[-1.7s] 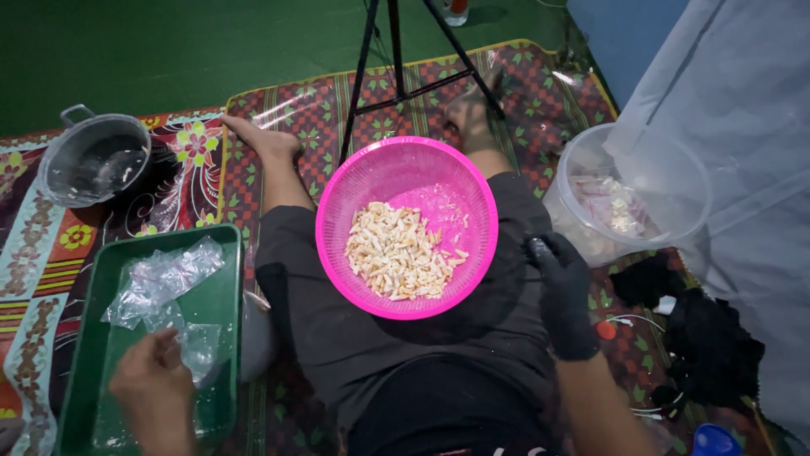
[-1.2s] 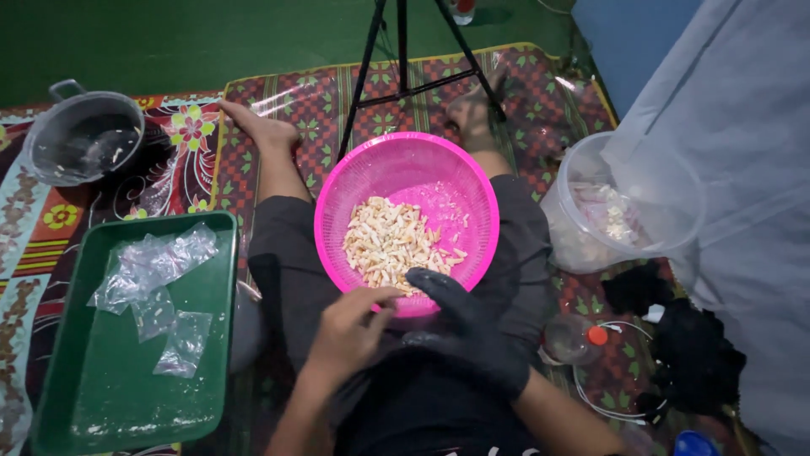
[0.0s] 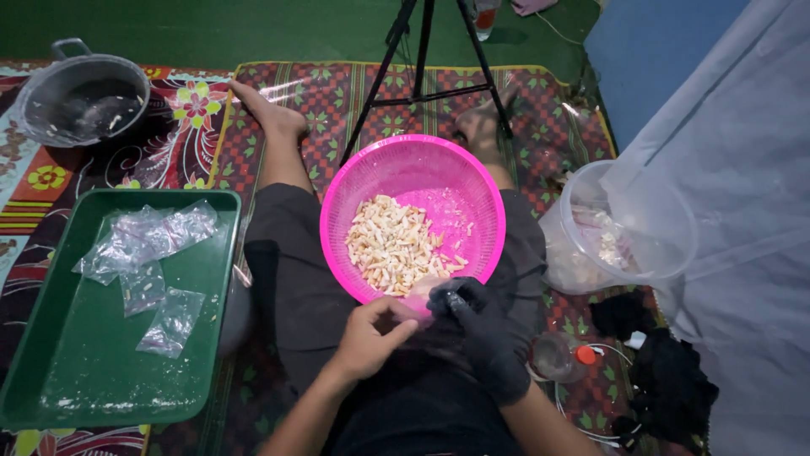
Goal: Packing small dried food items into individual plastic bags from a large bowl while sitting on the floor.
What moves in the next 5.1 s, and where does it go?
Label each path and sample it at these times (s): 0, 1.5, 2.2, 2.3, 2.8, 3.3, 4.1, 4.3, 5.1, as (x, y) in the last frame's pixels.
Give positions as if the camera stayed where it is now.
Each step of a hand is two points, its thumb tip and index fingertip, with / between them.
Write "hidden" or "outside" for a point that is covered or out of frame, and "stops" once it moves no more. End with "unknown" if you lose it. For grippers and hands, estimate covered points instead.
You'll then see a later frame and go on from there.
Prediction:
small clear zip bag: (423, 299) (425, 286) (418, 304) (421, 297) (423, 291) (417, 290) (398, 280) (408, 288) (401, 288)
left hand: (412, 328)/(412, 324) (405, 315)/(408, 302) (412, 322)/(409, 323) (409, 317)/(406, 319) (402, 319)/(411, 308) (398, 313)/(411, 308) (400, 298)/(397, 298) (410, 303)/(410, 304) (403, 299)/(399, 294)
right hand: (451, 303)/(443, 292) (422, 319)/(418, 302) (424, 321)/(421, 309) (426, 321)/(424, 306) (426, 322)/(425, 301) (424, 307)/(423, 290) (433, 287)/(430, 274) (416, 305)/(420, 288) (412, 283)/(421, 255)

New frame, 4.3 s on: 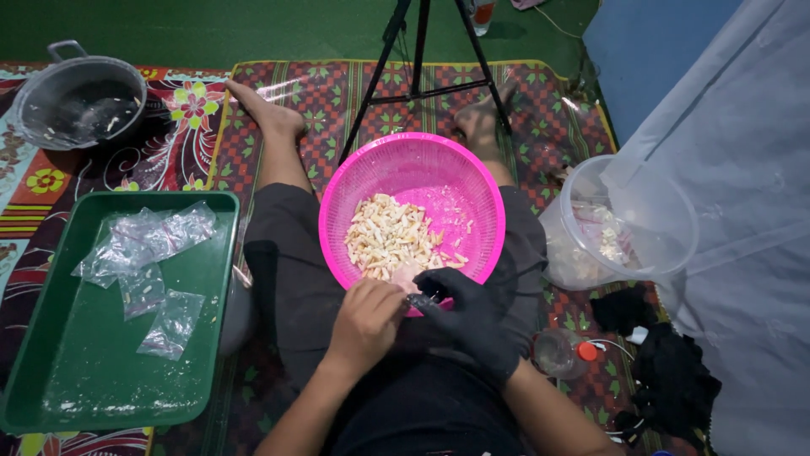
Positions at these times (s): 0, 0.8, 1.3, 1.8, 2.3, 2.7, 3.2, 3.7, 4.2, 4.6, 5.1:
pink plastic colander: (411, 224) (411, 224) (411, 224) (411, 224) (411, 224) (411, 224) (412, 249) (422, 240) (416, 234) (415, 237) (412, 224)
small clear zip bag: (406, 281) (400, 282) (394, 282) (396, 296) (359, 267) (348, 264) (345, 269) (346, 267) (347, 268) (356, 269) (369, 262)
left hand: (408, 297)/(408, 298) (402, 293)/(398, 288) (392, 293)/(388, 291) (393, 306)/(390, 301) (354, 283)/(350, 279) (342, 280)/(337, 276) (339, 281)/(337, 282) (341, 280)/(338, 280) (339, 283)/(335, 281) (348, 287)/(342, 283) (366, 278)/(359, 275)
right hand: (415, 299)/(419, 282) (411, 276)/(420, 248) (413, 278)/(416, 251) (410, 291)/(417, 254) (393, 297)/(391, 247) (464, 319)/(473, 313) (473, 324)/(470, 323) (495, 300)/(491, 278) (461, 305)/(464, 280) (434, 331)/(433, 309) (427, 350)/(421, 337)

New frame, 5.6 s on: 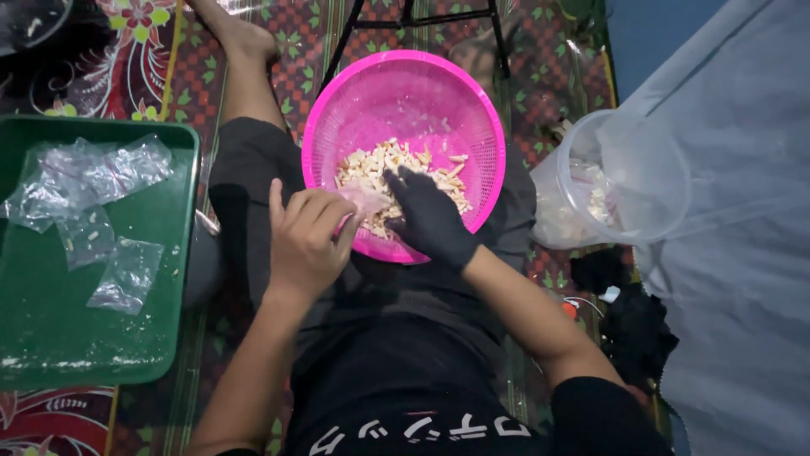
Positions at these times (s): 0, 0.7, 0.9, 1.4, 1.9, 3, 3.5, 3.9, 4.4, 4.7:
small clear zip bag: (363, 201) (352, 191) (364, 192) (378, 194) (381, 191) (384, 233) (397, 254) (394, 260) (485, 206) (605, 213)
left hand: (361, 212)/(353, 211) (359, 206)/(351, 202) (369, 202)/(362, 195) (381, 197)/(372, 193) (382, 198)/(375, 195) (385, 234)/(379, 226) (379, 252)/(385, 235) (385, 253)/(385, 254) (378, 261)/(376, 242) (365, 272)/(357, 267)
right hand: (388, 223)/(386, 174) (405, 200)/(402, 181) (410, 192)/(405, 164) (404, 195)/(389, 160) (403, 187)/(403, 162) (392, 247)/(393, 218) (397, 254)/(400, 251) (400, 257)/(403, 252) (524, 211)/(512, 202) (601, 221)/(598, 224)

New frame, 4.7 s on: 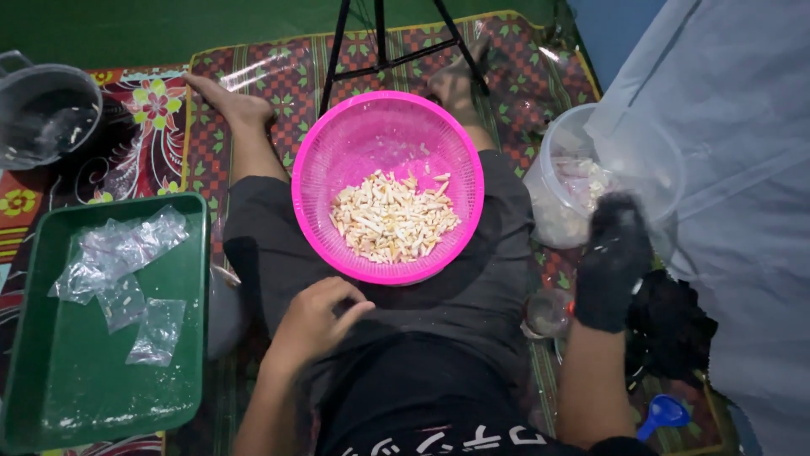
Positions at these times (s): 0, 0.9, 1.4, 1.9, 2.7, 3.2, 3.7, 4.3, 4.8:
left hand: (367, 308)/(359, 305) (378, 303)/(358, 314) (502, 393)/(482, 379) outside (339, 304)/(332, 289) (343, 266)/(297, 249) (304, 211)/(273, 214) (283, 236)/(292, 243) (273, 279)/(283, 284)
right hand: (602, 212)/(602, 215) (506, 240)/(501, 221) (519, 231)/(506, 222) (514, 241)/(504, 226) (535, 235)/(518, 223) (535, 232)/(515, 227) (526, 227)/(510, 220) (524, 217)/(508, 213) (521, 215)/(509, 203)

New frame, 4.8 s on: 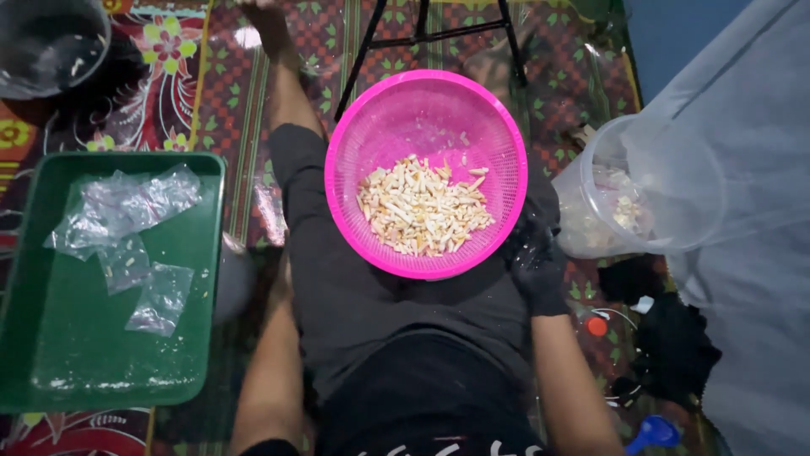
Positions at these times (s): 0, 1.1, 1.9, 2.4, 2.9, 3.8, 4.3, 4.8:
small clear zip bag: (159, 299) (159, 299) (159, 299) (159, 299) (161, 297) (164, 292) (419, 347) (420, 302)
left hand: (275, 261)/(281, 266) (344, 240)/(282, 215) (360, 235)/(358, 221) (355, 262)/(342, 246) (205, 282)/(179, 272) (179, 311)/(170, 300) (400, 353)/(405, 350) (399, 326)/(397, 320)
right hand: (539, 229)/(529, 215) (530, 251)/(528, 228) (543, 241)/(527, 230) (546, 242)/(531, 226) (544, 237)/(537, 224) (567, 245)/(553, 247) (428, 356)/(417, 309) (442, 307)/(431, 291)

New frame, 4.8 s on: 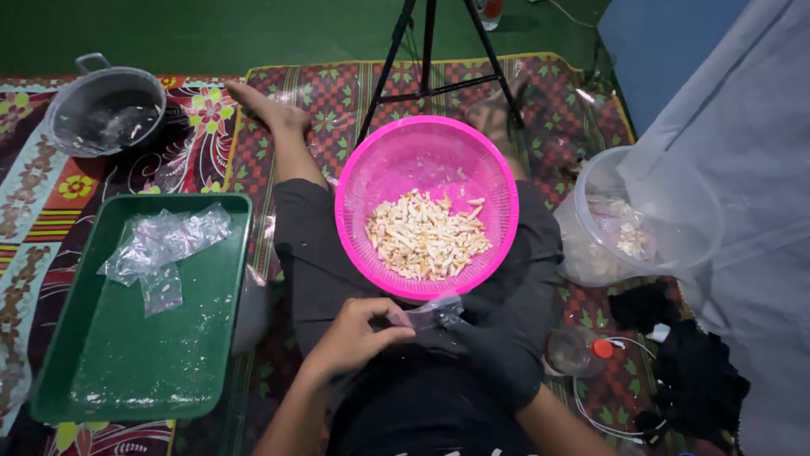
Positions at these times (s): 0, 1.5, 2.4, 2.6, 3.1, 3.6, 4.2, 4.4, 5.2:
small clear zip bag: (428, 315) (432, 315) (428, 319) (424, 312) (427, 317) (425, 323) (405, 293) (399, 288) (383, 254)
left hand: (407, 337)/(405, 332) (418, 320)/(422, 307) (422, 327)/(420, 324) (412, 316)/(410, 314) (409, 328)/(424, 318) (418, 329)/(414, 327) (391, 307)/(389, 305) (386, 304)/(385, 303) (384, 263)/(380, 262)
right hand: (452, 325)/(442, 310) (439, 334)/(433, 310) (440, 328)/(436, 314) (437, 333)/(436, 310) (436, 334)/(435, 312) (445, 320)/(441, 288) (427, 268)/(432, 234) (434, 260)/(431, 238) (439, 238)/(436, 225)

